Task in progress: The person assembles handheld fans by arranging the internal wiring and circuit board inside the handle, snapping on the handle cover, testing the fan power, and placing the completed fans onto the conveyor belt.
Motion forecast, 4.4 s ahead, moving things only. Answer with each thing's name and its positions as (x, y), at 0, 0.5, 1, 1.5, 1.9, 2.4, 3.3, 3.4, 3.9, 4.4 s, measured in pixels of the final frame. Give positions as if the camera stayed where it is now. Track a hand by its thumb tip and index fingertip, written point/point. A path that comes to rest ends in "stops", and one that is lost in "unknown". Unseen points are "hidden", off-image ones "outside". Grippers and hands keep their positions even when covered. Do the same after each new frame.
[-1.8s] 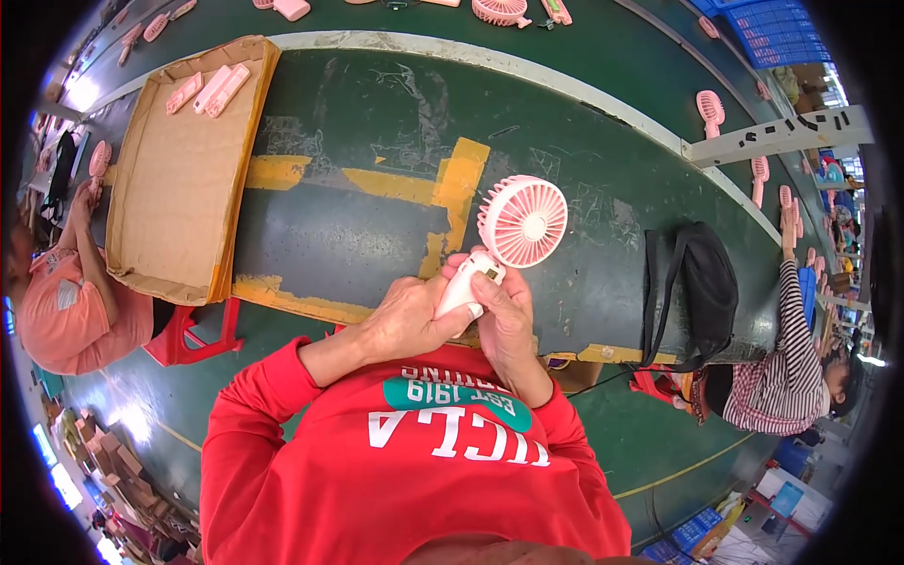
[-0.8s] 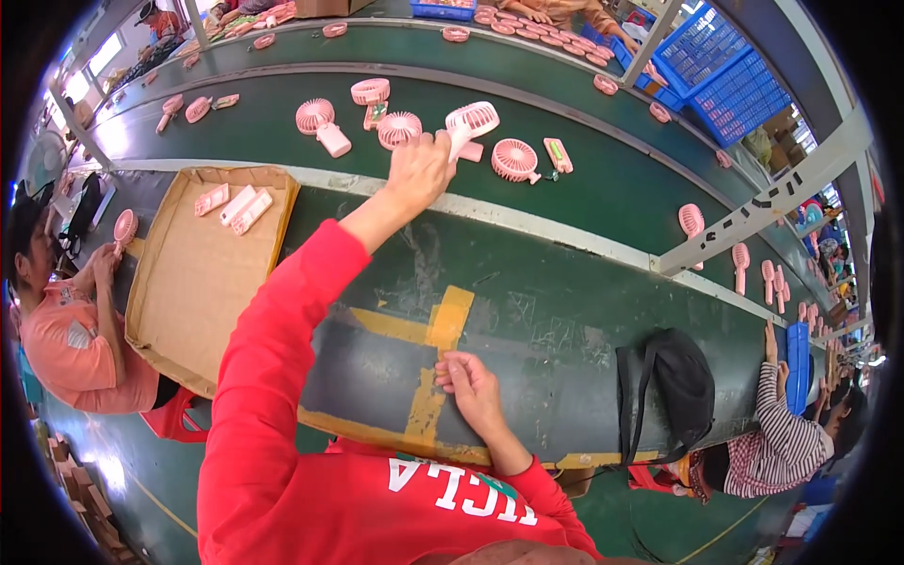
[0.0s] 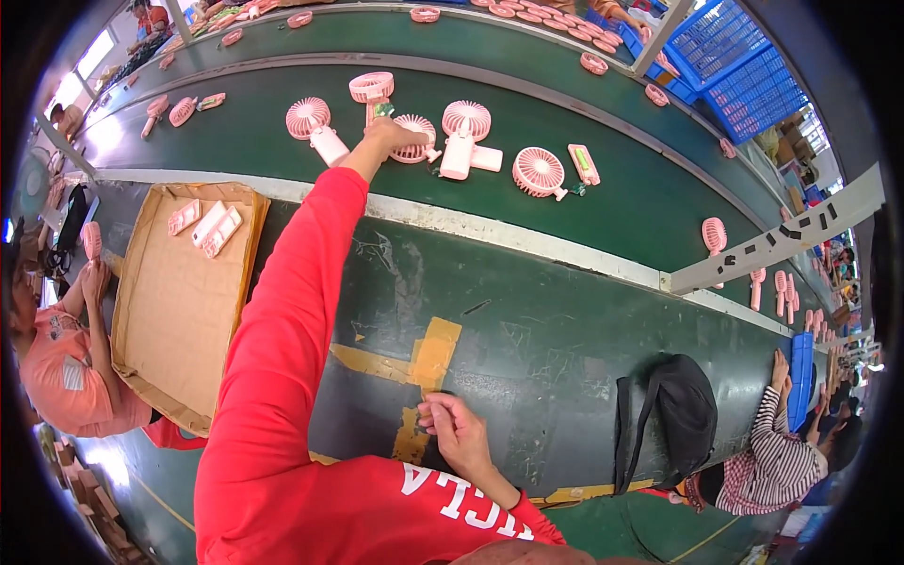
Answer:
pink handheld fan: (415, 141) (477, 98) (497, 359) (381, 389) (386, 393) (398, 391) (409, 443) (409, 443) (429, 415) (424, 416)
left hand: (422, 141)/(382, 130) (475, 96)/(445, 66) (464, 335)/(484, 280) (321, 388)/(334, 369) (355, 415)/(357, 356) (360, 383)/(352, 333) (396, 409)/(393, 358) (399, 411)/(397, 360) (418, 440)/(413, 434) (414, 432)/(414, 428)
right hand: (433, 408)/(428, 397) (437, 402)/(429, 392) (540, 398)/(556, 371) (483, 391)/(482, 364) (470, 358)/(457, 344) (455, 407)/(462, 401) (416, 455)/(410, 442) (416, 454)/(410, 442) (435, 423)/(423, 416) (433, 421)/(420, 419)

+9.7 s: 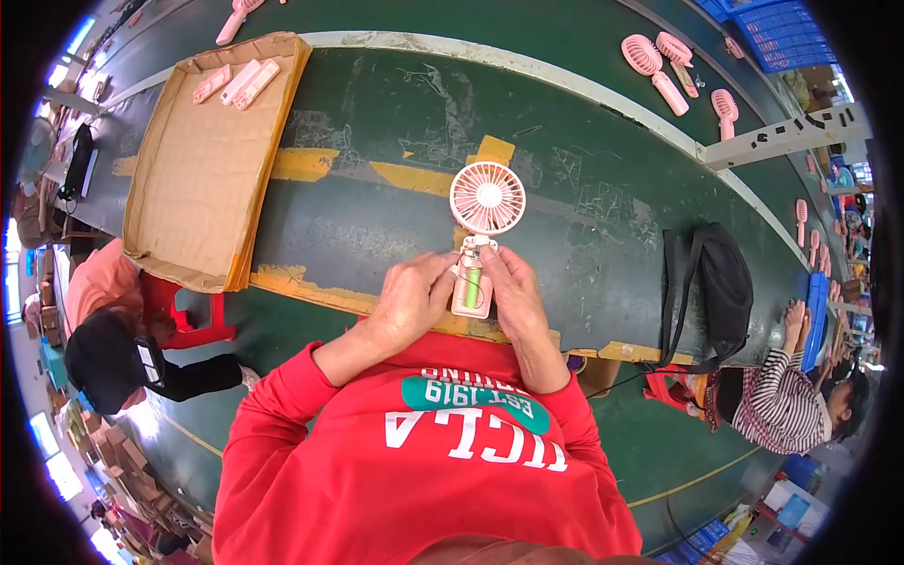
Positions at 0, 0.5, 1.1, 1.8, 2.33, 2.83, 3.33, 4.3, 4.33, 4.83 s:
pink handheld fan: (480, 236) (475, 231) (478, 234) (473, 233) (472, 231) (485, 229) (496, 226) (485, 231) (485, 232) (506, 234)
pink handle cover: (257, 85) (257, 85) (258, 81) (367, 174) (387, 209) (394, 233) (464, 268) (466, 271) (467, 271) (477, 271)
left hand: (450, 273)/(455, 256) (445, 296)/(459, 264) (270, 86)/(265, 75) (382, 178)/(384, 172) (382, 240)/(374, 195) (383, 259)/(365, 233) (452, 302)/(437, 243) (455, 311)/(443, 252) (455, 312)/(444, 252) (470, 293)/(454, 281)
right hand: (486, 248)/(468, 249) (486, 248)/(472, 246) (500, 245)/(486, 237) (503, 240)/(489, 232) (492, 246)/(474, 240) (486, 245)/(469, 238) (482, 266)/(467, 238) (472, 277)/(460, 238) (470, 272)/(460, 237) (489, 259)/(482, 232)

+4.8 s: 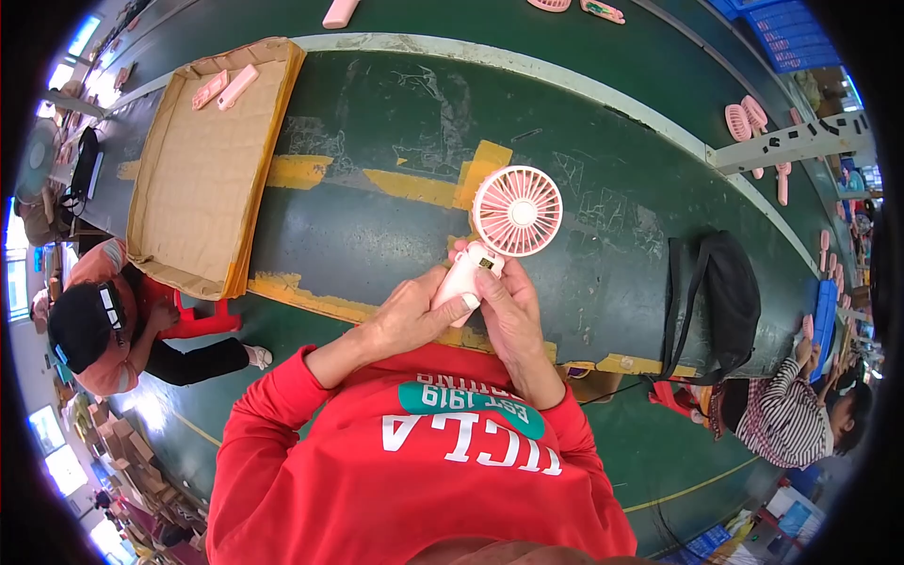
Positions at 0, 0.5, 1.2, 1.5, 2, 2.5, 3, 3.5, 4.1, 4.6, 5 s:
pink handheld fan: (496, 249) (509, 262) (521, 40) (545, 3) (580, 10) stops
pink handheld fan: outside outside outside outside outside (506, 31) (476, 196) (471, 210) (467, 262) (471, 262) (476, 259)
pink handle cover: (468, 284) (475, 295) (492, 58) (536, 10) (569, 23) stops
left hand: (464, 303)/(449, 290) (472, 315)/(462, 295) (481, 98)/(480, 70) (534, 45)/(534, 16) (506, 10)/(500, 0) (492, 27)/(493, 31) (460, 247)/(458, 252) (471, 178)/(452, 141) (450, 237)/(451, 165) (468, 231)/(455, 174) (461, 234)/(448, 180)
right hand: (483, 270)/(477, 241) (488, 286)/(485, 252) (487, 223)/(478, 214) (484, 224)/(475, 215) (480, 234)/(472, 227) (514, 217)/(504, 208) (478, 289)/(494, 258) (459, 294)/(478, 273) (512, 247)/(483, 269) (472, 300)/(466, 280) (475, 287)/(467, 273)

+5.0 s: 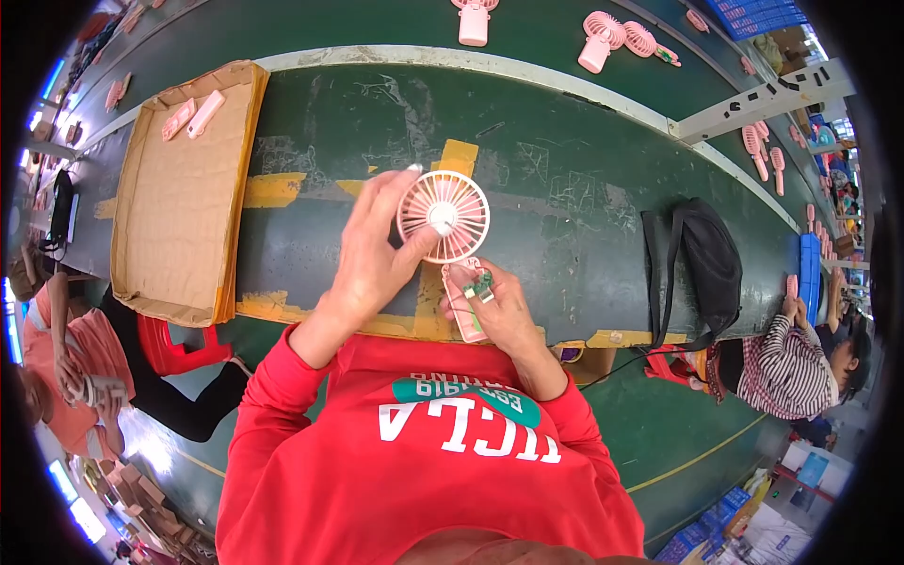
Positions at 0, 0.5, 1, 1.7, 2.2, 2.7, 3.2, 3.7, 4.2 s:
pink handheld fan: (455, 256) (456, 240) (456, 238) (455, 238) (455, 237) (455, 237) (453, 238) (452, 239) (447, 241)
left hand: (437, 232)/(419, 182) (450, 261)/(452, 253) (446, 271)/(446, 256) (432, 267)/(437, 256) (432, 261)/(430, 254) (433, 262)/(431, 253) (436, 266)/(439, 253) (439, 283)/(454, 258) (444, 275)/(463, 250)
right hand: (457, 283)/(448, 271) (458, 261)/(446, 259) (463, 258)/(449, 253) (478, 238)/(448, 251) (474, 246)/(451, 248) (471, 249)/(448, 252) (470, 251)/(447, 254) (454, 274)/(443, 256) (460, 261)/(446, 259)

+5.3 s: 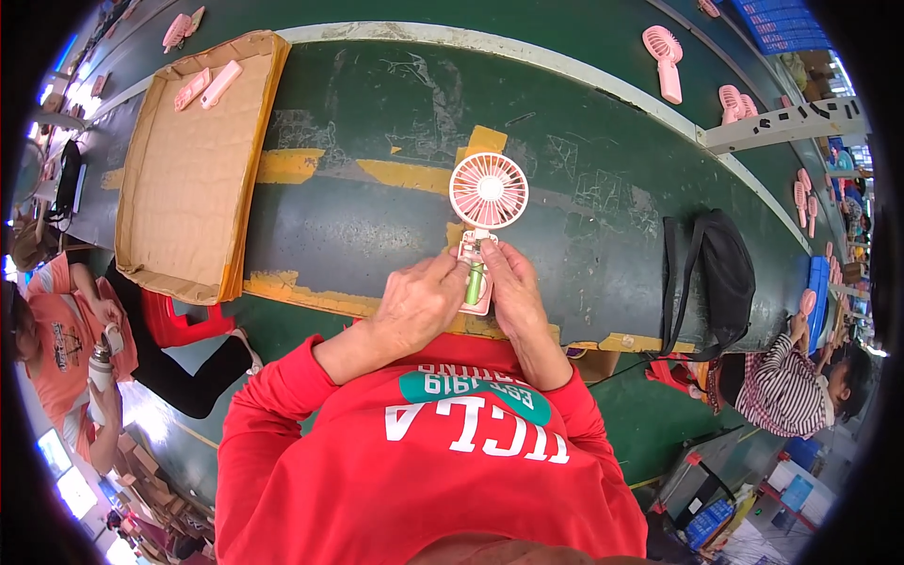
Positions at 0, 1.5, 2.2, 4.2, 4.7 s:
pink handle cover: (220, 83) (216, 140) (404, 249) (464, 271) (475, 267)
left hand: (455, 283)/(463, 263) (218, 108)/(201, 96) (364, 277)/(354, 254) (453, 311)/(440, 245) (469, 293)/(450, 263)
right hand: (486, 242)/(467, 241) (489, 242)/(468, 236) (485, 240)/(465, 235) (472, 267)/(460, 236) (491, 260)/(478, 231)

